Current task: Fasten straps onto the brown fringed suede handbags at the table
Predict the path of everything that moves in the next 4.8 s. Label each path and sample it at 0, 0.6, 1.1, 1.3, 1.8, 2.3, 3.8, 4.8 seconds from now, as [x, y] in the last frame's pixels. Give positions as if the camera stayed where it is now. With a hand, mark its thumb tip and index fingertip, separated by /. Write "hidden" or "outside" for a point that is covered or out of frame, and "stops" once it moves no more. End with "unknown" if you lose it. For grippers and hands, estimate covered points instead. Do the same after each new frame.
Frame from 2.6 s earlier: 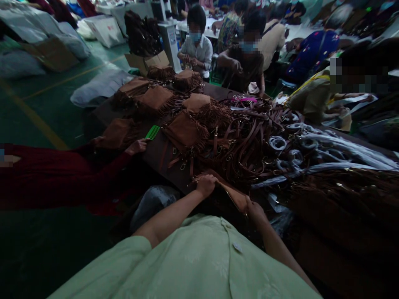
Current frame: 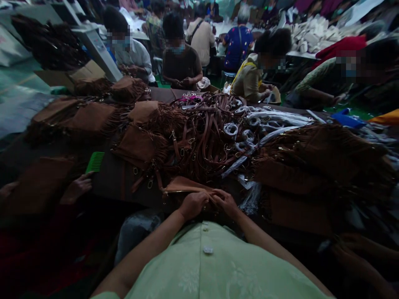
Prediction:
brown fringed suede handbag: [188, 188] [195, 197] [194, 196] [192, 195] [191, 195] [190, 196] [200, 189] [196, 195]
coiled strap in white wrapping: [248, 135] [248, 135] [248, 135] [248, 135] [248, 135] [248, 135] [248, 135] [240, 130]
left hand: [208, 201]/[209, 202] [208, 200]/[210, 202] [206, 201]/[208, 202] [205, 198]/[205, 200] [204, 196]/[203, 198] [203, 201]/[202, 201] [209, 195]/[205, 196] [238, 129]/[239, 129]

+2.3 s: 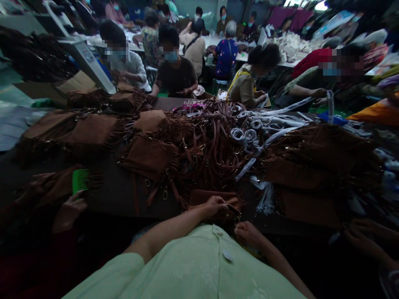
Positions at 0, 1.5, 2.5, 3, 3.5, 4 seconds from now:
brown fringed suede handbag: [213, 203] [221, 194] [216, 201] [216, 205] [220, 207] [219, 206]
coiled strap in white wrapping: [250, 135] [250, 135] [250, 134] [202, 191] [199, 190] [198, 192]
left hand: [230, 206]/[227, 206] [232, 199]/[226, 201] [249, 133]/[250, 133] [200, 193]/[200, 192] [219, 201]/[220, 200] [218, 203]/[220, 201]
right hand: [235, 231]/[240, 238] [229, 200]/[226, 208] [226, 209]/[222, 213] [227, 204]/[224, 208] [225, 205]/[223, 208] [222, 204]/[221, 207]

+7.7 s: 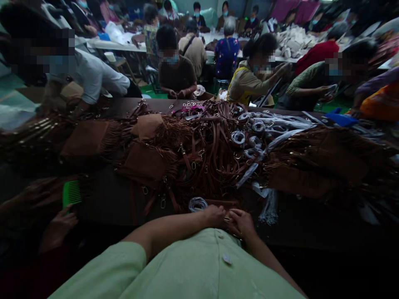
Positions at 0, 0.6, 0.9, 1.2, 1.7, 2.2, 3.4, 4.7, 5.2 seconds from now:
brown fringed suede handbag: [221, 212] [221, 214] [221, 212] [222, 214] [221, 215] [221, 215] [212, 216] [215, 218] [220, 213]
coiled strap in white wrapping: [198, 204] [198, 206] [198, 206] [198, 206] [198, 207] [198, 207] [201, 209] [226, 208] [217, 214]
left hand: [225, 223]/[223, 216] [220, 213]/[220, 212] [221, 211]/[224, 212] [223, 215]/[224, 212] [224, 218]/[224, 214] [223, 219]/[224, 215] [199, 211]/[205, 203] [209, 214]/[210, 213] [213, 202]/[214, 201]
right hand: [230, 212]/[229, 212] [226, 215]/[224, 216] [226, 213]/[225, 214] [226, 215]/[225, 216] [225, 217]/[224, 220] [222, 218]/[223, 221] [220, 217]/[219, 218] [230, 220]/[226, 212] [231, 225]/[222, 215]

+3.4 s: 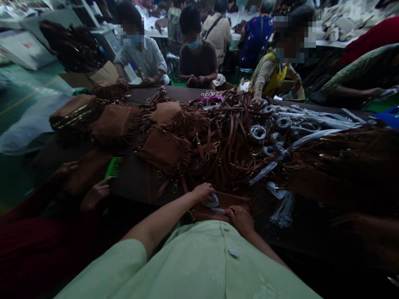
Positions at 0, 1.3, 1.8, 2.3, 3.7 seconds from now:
brown fringed suede handbag: [221, 208] [225, 210] [231, 205] [224, 199] [230, 205]
coiled strap in white wrapping: [211, 199] [238, 202] [228, 207] hidden hidden
left hand: [209, 201]/[215, 194] [219, 205]/[219, 204] [225, 194]/[226, 194] [208, 197]/[204, 195] [215, 214]/[211, 212]
right hand: [230, 210]/[229, 211] [241, 215]/[237, 206] [241, 219]/[233, 208] [231, 210]/[225, 207] [216, 220]/[217, 225]

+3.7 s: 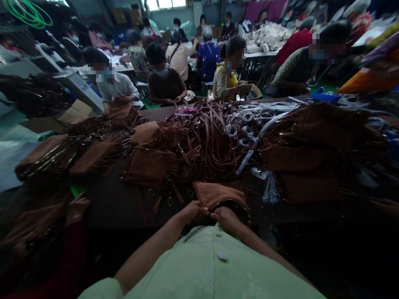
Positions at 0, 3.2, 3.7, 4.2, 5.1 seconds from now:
brown fringed suede handbag: [148, 166] [152, 164] [152, 172] [193, 181] [212, 191]
left hand: [210, 209]/[207, 210] [137, 167]/[131, 167] [142, 173]/[141, 174] [175, 182]/[180, 176] unknown

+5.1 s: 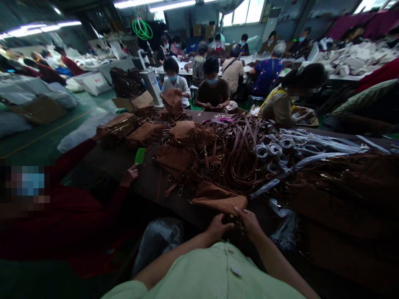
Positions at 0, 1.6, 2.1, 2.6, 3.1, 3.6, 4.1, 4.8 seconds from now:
brown fringed suede handbag: [220, 199] [214, 199] [216, 200] [215, 201] [217, 210] [226, 217] [225, 218] [217, 212]
right hand: [235, 207]/[237, 213] [238, 211]/[235, 208] [238, 215]/[232, 210] [239, 216]/[232, 209] [241, 217]/[238, 212] [302, 228]/[301, 228] unknown

